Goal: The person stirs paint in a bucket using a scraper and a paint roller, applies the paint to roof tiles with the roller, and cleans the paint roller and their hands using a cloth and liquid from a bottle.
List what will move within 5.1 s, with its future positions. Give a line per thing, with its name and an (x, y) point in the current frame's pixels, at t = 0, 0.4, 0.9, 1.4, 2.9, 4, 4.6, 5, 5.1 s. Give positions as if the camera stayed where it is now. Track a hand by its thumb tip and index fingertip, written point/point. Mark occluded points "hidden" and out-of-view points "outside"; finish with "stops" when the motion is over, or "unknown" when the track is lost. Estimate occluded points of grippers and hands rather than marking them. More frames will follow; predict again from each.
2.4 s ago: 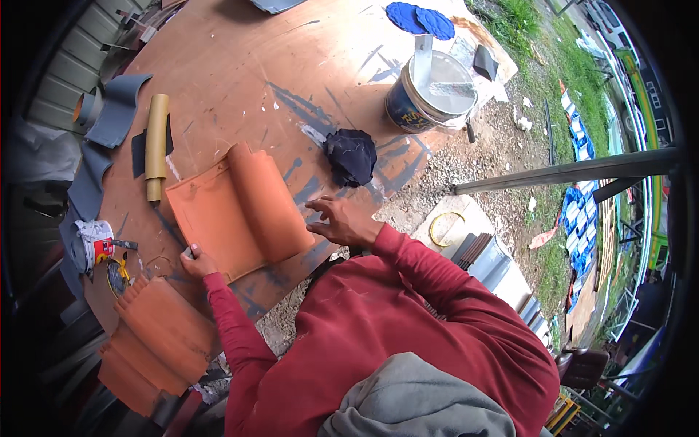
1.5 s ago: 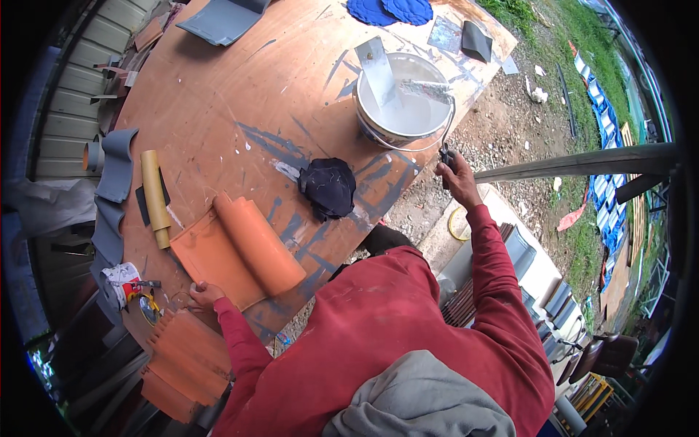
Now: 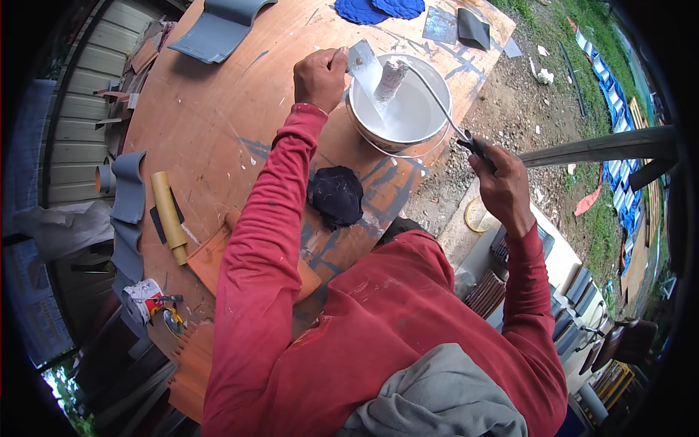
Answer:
small paint roller: (435, 102) (421, 133) (427, 143) (432, 128) (532, 136) (525, 125) (300, 209) (243, 274) (241, 277)
metal scraper: (366, 72) (367, 72) (369, 73) (369, 74) (395, 90) (393, 109) (349, 94) (349, 94) hidden
left hand: (346, 51)/(342, 62) (340, 46)/(346, 54) (344, 46)/(347, 55) (345, 45)/(348, 55) (404, 66)/(391, 61) (408, 115)/(401, 107) (183, 255)/(187, 250) (265, 324)/(257, 322) (267, 322)/(259, 320)
right hand: (473, 161)/(473, 143) (460, 173)/(455, 156) (465, 195)/(462, 175) (456, 193)/(449, 182) (519, 193)/(506, 180) (522, 194)/(509, 180) (386, 224)/(376, 214) (280, 241)/(294, 234) (263, 246)/(276, 241)

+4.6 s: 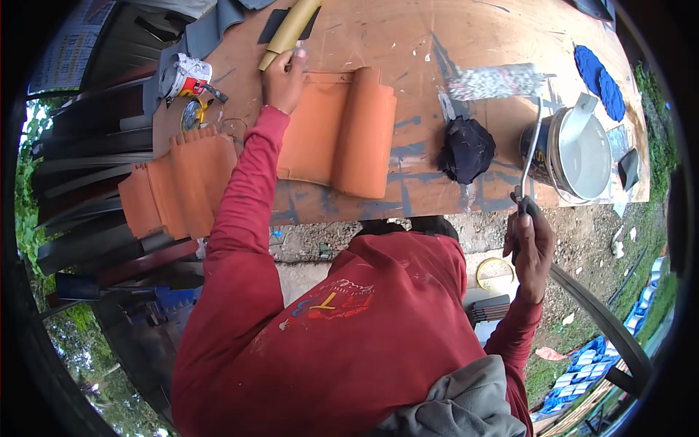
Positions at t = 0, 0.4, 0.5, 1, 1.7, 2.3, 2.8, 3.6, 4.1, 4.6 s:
small paint roller: (531, 137) (357, 118) (343, 120) (370, 103) (370, 90) (368, 70) (345, 70) (364, 47) (308, 89) (320, 88)
left hand: (298, 55)/(300, 57) (280, 186)/(275, 178) (284, 186)/(278, 178) stops
right hand: (526, 212)/(512, 197) (403, 132)/(419, 139) (377, 121)/(392, 128) (413, 101)/(429, 111) (411, 76)/(426, 86) (404, 54)/(417, 62) (382, 55)/(392, 65) (421, 58)/(424, 57) (357, 77)/(353, 71) (366, 75)/(365, 71)

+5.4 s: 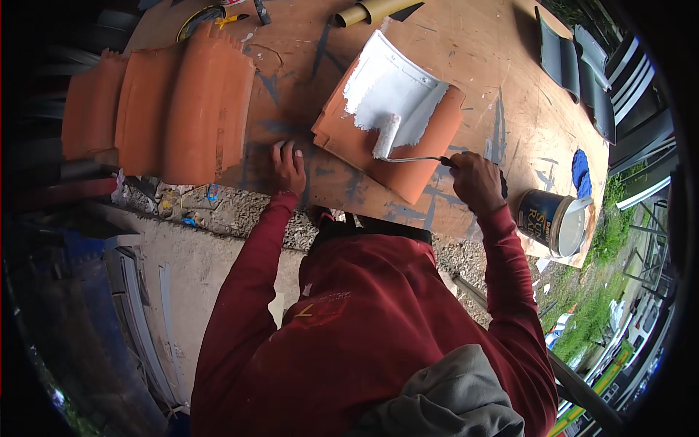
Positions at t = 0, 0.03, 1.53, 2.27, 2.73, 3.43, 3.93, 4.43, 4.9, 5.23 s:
small paint roller: (402, 153) (393, 149) (266, 143) (181, 95) (156, 86) (207, 92) (220, 73) (180, 106) stops
left hand: (296, 151)/(290, 141) (297, 151)/(291, 140) (276, 205)/(270, 196) (241, 162)/(236, 171) (235, 168)/(229, 173) (232, 167)/(229, 174) (227, 168)/(225, 177) (226, 167)/(225, 175) (210, 173)/(212, 177) (244, 203)/(242, 207)
right hand: (459, 165)/(459, 161) (446, 161)/(446, 159) (387, 174)/(370, 145) (209, 69)/(215, 64) (178, 60)/(186, 50) (277, 95)/(282, 88) (293, 125)/(291, 110) (224, 94)/(236, 94) (491, 171)/(487, 169) (523, 238)/(525, 231)

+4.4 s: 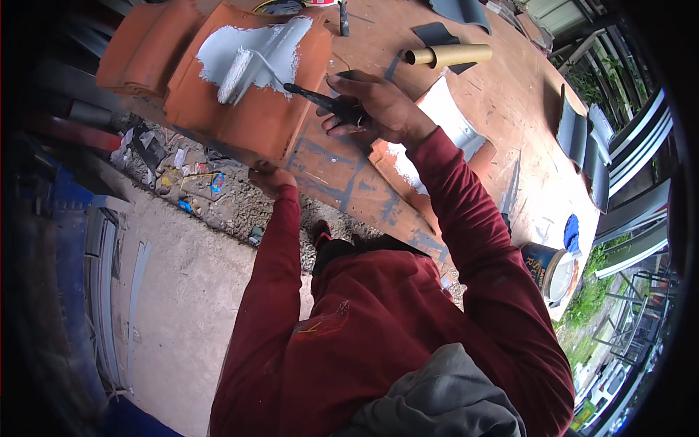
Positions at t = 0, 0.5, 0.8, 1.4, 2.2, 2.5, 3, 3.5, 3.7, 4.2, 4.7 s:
blue cloth with orange patches: (571, 240) (571, 240) (571, 240) (565, 242) (596, 215) (460, 205) (345, 177) (318, 152) (330, 164) (284, 141) (298, 140)
left hand: (259, 159)/(252, 167) (237, 160)/(235, 166) (260, 201)/(254, 205) (279, 243)/(271, 244) (474, 211)/(467, 197) (428, 189)/(445, 170) (335, 201)/(347, 165) (292, 210)/(267, 161) (328, 207)/(310, 161) (231, 188)/(256, 146) (251, 154)/(276, 131)
right hand: (333, 81)/(328, 87) (512, 214)/(508, 212) (525, 275)/(526, 270) (553, 246)/(558, 236) (608, 223)/(604, 227) (488, 186)/(490, 185) (361, 182)/(346, 158) (315, 188)/(300, 149) (328, 207)/(311, 176) (337, 189)/(291, 167) (325, 120)/(335, 107)

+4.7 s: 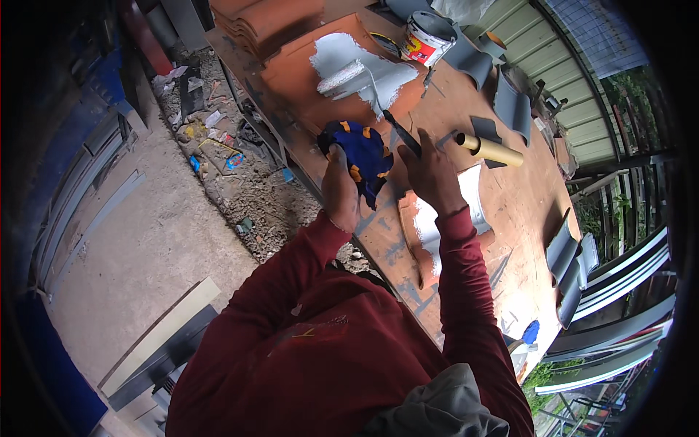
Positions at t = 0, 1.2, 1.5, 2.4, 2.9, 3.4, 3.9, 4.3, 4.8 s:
small paint roller: (371, 90) (352, 103) (359, 91) (382, 80) (391, 87) (353, 94) (372, 106) stops
blue cloth with orange patches: (360, 156) (375, 145) (382, 146) (375, 152) (391, 150) (320, 210) (339, 232) (410, 314) (429, 309)
left hand: (331, 143)/(355, 138) (352, 121)/(372, 120) (359, 121)/(379, 135) (378, 155)/(386, 152) (394, 153)/(393, 147) (316, 182)/(330, 177) (342, 205)/(355, 217) (435, 317)/(425, 312) (430, 322)/(438, 333)
right hand: (403, 151)/(413, 146) (388, 212)/(394, 202) (383, 208)/(391, 195) (406, 173)/(380, 182) (432, 155)/(402, 181) (360, 122)/(372, 132) (431, 268)/(438, 261) (378, 368)/(376, 368) (280, 359)/(273, 365)

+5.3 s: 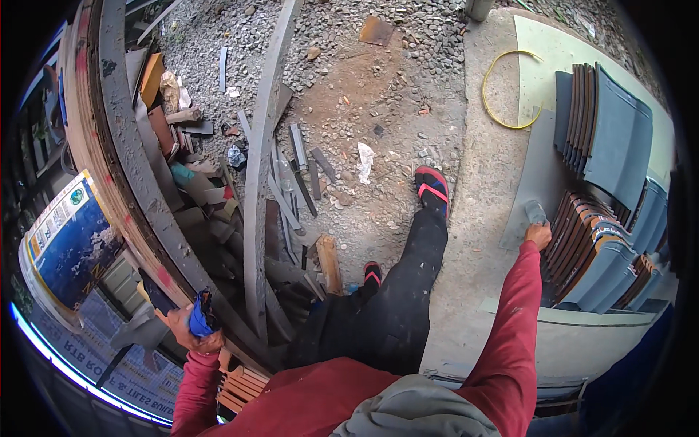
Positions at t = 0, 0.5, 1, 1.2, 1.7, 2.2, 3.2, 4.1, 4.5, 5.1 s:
blue cloth with orange patches: (201, 316) (232, 297) (214, 383) (194, 377) (168, 332) (134, 319) (159, 288) (161, 343) (131, 329) (143, 364)
clear glass bottle: (535, 214) (349, 321) (166, 362) (182, 352) (183, 323) (156, 312) (122, 314) (107, 281) stops
small bottle cap: hidden (387, 354) (151, 378) (177, 365) hidden hidden hidden (198, 336) stops
left hand: (206, 314)/(189, 306) (237, 302)/(211, 290) (208, 378)/(191, 366) (187, 380)/(183, 365) (173, 339)/(167, 325) (137, 325)/(137, 317) (152, 287)/(154, 280) (159, 351)/(159, 335) (128, 337)/(132, 319) (143, 373)/(142, 353)
right hand: (539, 221)/(546, 221) (389, 334)/(384, 333) (164, 361)/(151, 355) (190, 348)/(172, 343) (198, 319)/(179, 310) (172, 302)/(146, 293) (138, 309)/(123, 286) (106, 277)/(126, 259) (106, 344)/(137, 344) (131, 359)/(148, 350)

